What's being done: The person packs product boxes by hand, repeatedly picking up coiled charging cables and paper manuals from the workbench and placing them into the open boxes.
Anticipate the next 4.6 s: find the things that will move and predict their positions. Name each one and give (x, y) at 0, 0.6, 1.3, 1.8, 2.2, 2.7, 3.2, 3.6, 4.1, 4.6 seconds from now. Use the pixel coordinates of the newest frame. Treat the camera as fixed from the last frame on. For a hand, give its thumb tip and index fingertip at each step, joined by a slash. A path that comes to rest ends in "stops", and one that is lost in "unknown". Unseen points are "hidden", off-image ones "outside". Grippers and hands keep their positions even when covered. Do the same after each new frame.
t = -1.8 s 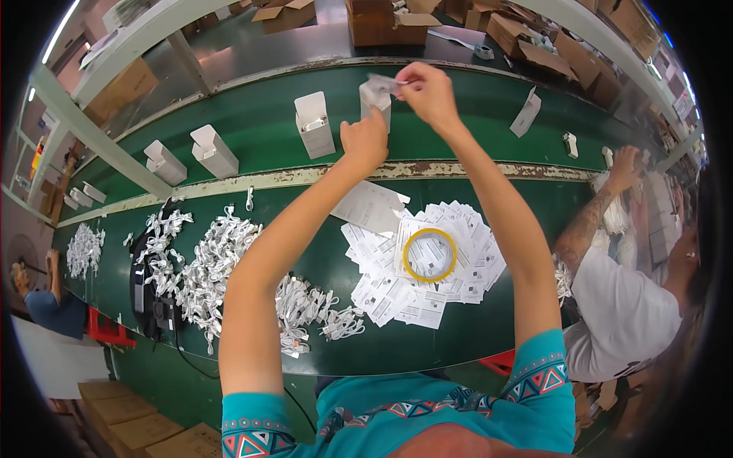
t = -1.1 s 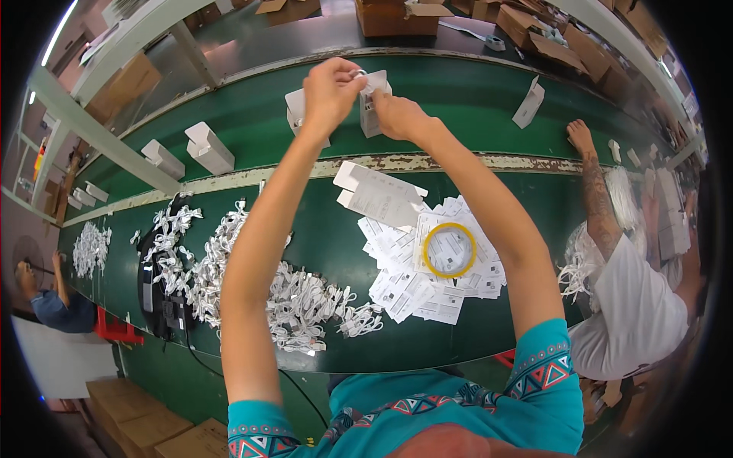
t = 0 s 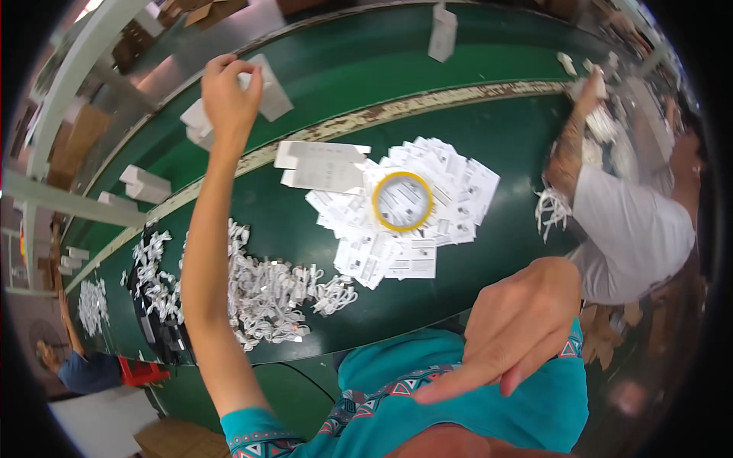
coiled white charging cable: hidden hidden hidden hidden hidden (305, 247) (375, 90) hidden hidden hidden
white printed paper manual: hidden hidden hidden (447, 168) (448, 158) (434, 154) (420, 63) (351, 34) (349, 50) (336, 57)
open white product box: (442, 33) (442, 33) (442, 33) (442, 33) (442, 33) (442, 33) (442, 33) (355, 46) (348, 58) (332, 61)
left hand: (257, 68)/(249, 69) (441, 326)/(442, 321) (439, 324)/(443, 317) (442, 326)/(438, 320) (332, 272)/(316, 277) (308, 255)/(299, 255) (374, 97)/(373, 72) (359, 75)/(357, 62) (340, 74)/(348, 68) (314, 79)/(334, 63)
right hand: (502, 389)/(430, 388) (434, 168)/(437, 165) (429, 187)/(440, 179) (445, 161)/(448, 162) (452, 142)/(456, 135) (449, 154)/(450, 148) (448, 68)/(444, 59) (366, 28)/(361, 24) (371, 50)/(360, 52) (349, 66)/(345, 60)

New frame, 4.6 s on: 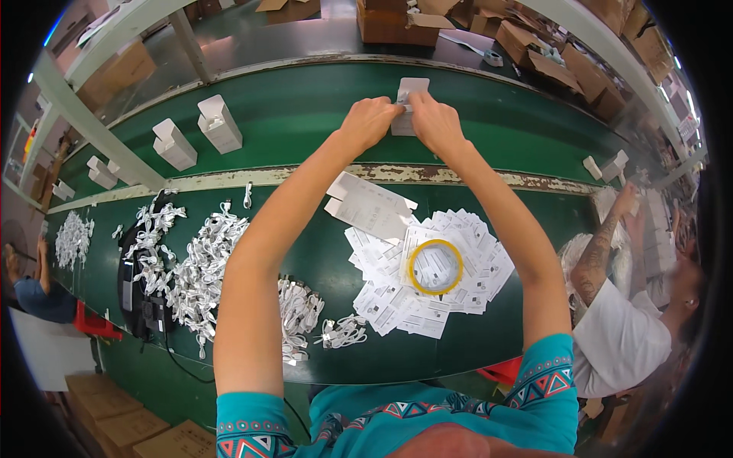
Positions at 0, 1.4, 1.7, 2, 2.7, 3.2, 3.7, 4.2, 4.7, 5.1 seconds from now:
white printed paper manual: hidden hidden hidden hidden (470, 238) (479, 234) (490, 218) (498, 224) (497, 215) (490, 220)
open white product box: (409, 109) (375, 106) (280, 113) stops
left hand: (380, 116)/(404, 109) (372, 100)/(375, 93) (400, 169)/(419, 158) (426, 369)/(440, 368) (424, 378)/(430, 377) (422, 376)/(429, 374) (422, 375)/(431, 372) (426, 378)/(431, 374) (428, 375)/(429, 371) (423, 378)/(434, 374)
right hand: (417, 116)/(414, 109) (444, 199)/(429, 208) (503, 444)/(472, 441) (478, 233)/(482, 231) (470, 239)/(470, 235) (481, 227)/(481, 225) (500, 215)/(500, 214) (504, 220)/(499, 221) (501, 215)/(498, 214) (496, 222)/(493, 217)

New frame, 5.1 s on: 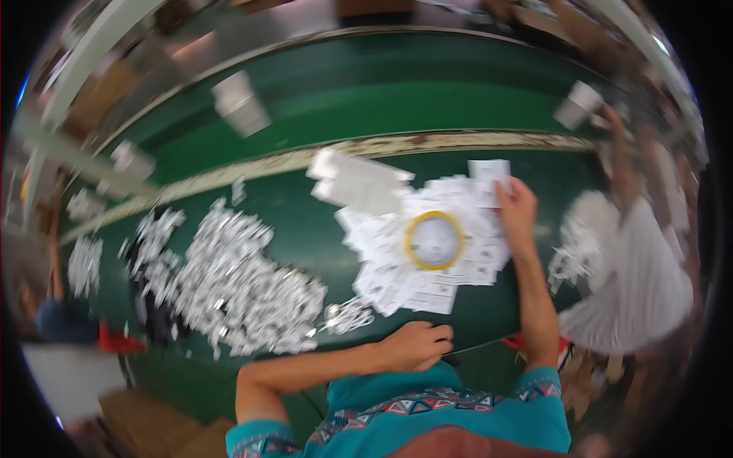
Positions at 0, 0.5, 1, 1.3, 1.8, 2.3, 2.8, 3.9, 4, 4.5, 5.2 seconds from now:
white printed paper manual: (489, 183) (482, 183) (481, 185) (481, 185) (483, 186) (482, 185) (483, 185) (485, 180) (484, 182) (496, 177) (515, 168)
coiled white charging cable: hidden hidden hidden hidden hidden hidden hidden hidden hidden (338, 316) (430, 164)
left hand: (435, 355)/(445, 350) (432, 354)/(441, 350) (431, 354)/(442, 350) (431, 353)/(442, 349) (432, 354)/(443, 350) (432, 354)/(443, 350) (432, 354)/(444, 349) (352, 323)/(345, 317) (345, 324)/(335, 318) (336, 325)/(330, 319) (425, 178)/(435, 149)

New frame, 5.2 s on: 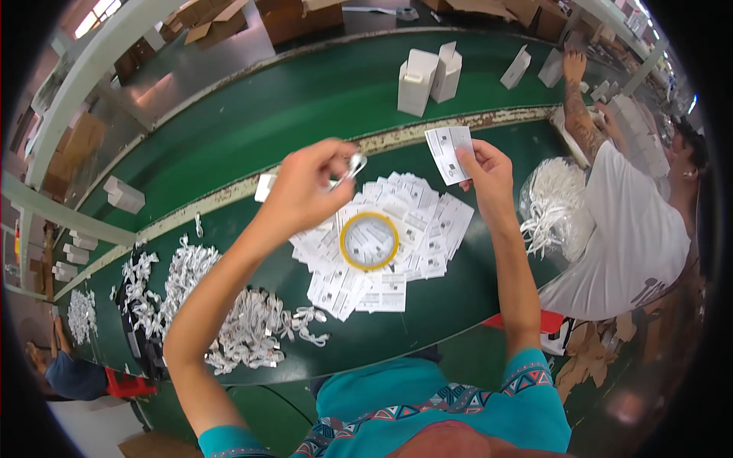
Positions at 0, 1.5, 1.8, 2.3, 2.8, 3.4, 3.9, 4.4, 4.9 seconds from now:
white printed paper manual: (450, 155) (367, 79) hidden hidden hidden hidden hidden hidden hidden
coiled white charging cable: (350, 169) hidden (355, 111) hidden hidden hidden hidden hidden hidden
coiled white charging cable: hidden hidden hidden hidden hidden (310, 312) (279, 263) hidden hidden
white printed paper manual: hidden hidden hidden hidden hidden (423, 212) (416, 205) (412, 189) (356, 97)
left hand: (348, 184)/(353, 154) (347, 125)/(363, 96) (344, 111)/(353, 98) (342, 94)/(345, 89) (328, 91)/(323, 83) (309, 322)/(302, 313) (285, 270)/(286, 263) (336, 123)/(336, 101) (317, 125)/(328, 106)
right hand: (457, 147)/(454, 140) (381, 81)/(383, 82) (378, 98)/(378, 96) (361, 105)/(357, 98) (440, 365)/(396, 356) (423, 208)/(429, 203) (430, 201)/(432, 197) (417, 172)/(417, 171) (375, 95)/(376, 94)

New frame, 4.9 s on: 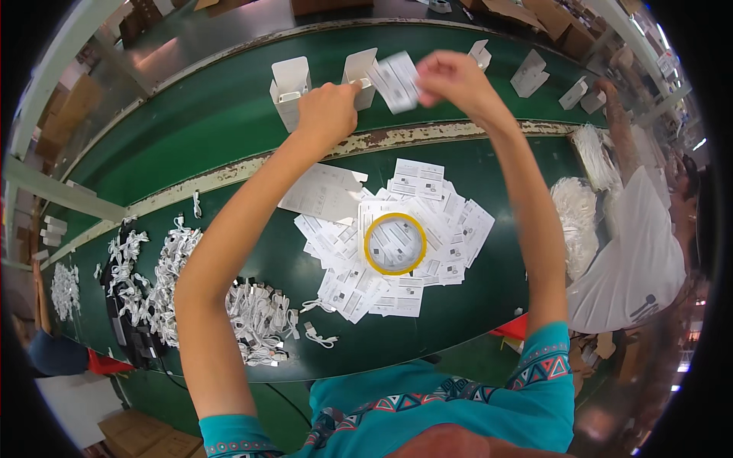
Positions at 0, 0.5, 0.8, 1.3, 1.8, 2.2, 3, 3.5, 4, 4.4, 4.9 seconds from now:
coiled white charging cable: (321, 337) (321, 337) (321, 337) (321, 337) (321, 337) (321, 337) (321, 337) (324, 339) (382, 155) hidden hidden
white printed paper manual: (418, 177) (418, 177) hidden hidden hidden (420, 173) (433, 157) (439, 160) (452, 173) (440, 136) (338, 71)
left hand: (345, 106)/(359, 87) (326, 109)/(338, 98) (322, 54)/(321, 41) (309, 73)/(309, 64) (305, 76)/(295, 70) (299, 75)/(291, 70) (305, 132)/(300, 125) (312, 345)/(312, 337) (366, 173)/(363, 162) (354, 100)/(347, 69) (326, 100)/(336, 84)
right hand: (417, 84)/(417, 84) (356, 96)/(350, 96) (335, 90)/(338, 85) (328, 100)/(319, 80) (352, 105)/(336, 89) (427, 184)/(438, 162) (449, 169)/(451, 163) (450, 168)/(450, 160) (456, 171)/(456, 161) (446, 137)/(446, 133) (351, 79)/(350, 75)

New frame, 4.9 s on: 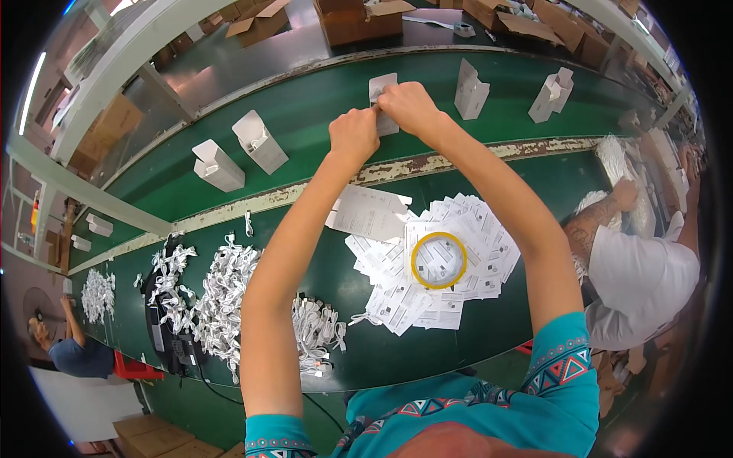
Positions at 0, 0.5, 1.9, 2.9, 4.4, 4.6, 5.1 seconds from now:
coiled white charging cable: (364, 318) (364, 318) (364, 318) (364, 305) (381, 121) (375, 130) hidden
white printed paper manual: hidden hidden hidden (487, 214) (382, 96) (378, 104) (363, 98)
open white product box: (471, 90) (471, 90) (471, 90) (471, 90) (384, 108) (384, 111) (373, 106)
left hand: (367, 130)/(375, 116) (348, 132)/(363, 107) (298, 254)/(301, 247) (354, 311)/(352, 302) (368, 122)/(376, 113) (366, 129)/(377, 117) (356, 130)/(365, 110)
right hand: (388, 110)/(387, 106) (388, 119)/(374, 105) (510, 343)/(508, 340) (492, 204)/(495, 201) (402, 101)/(395, 98) (396, 114)/(390, 110) (380, 100)/(374, 95)

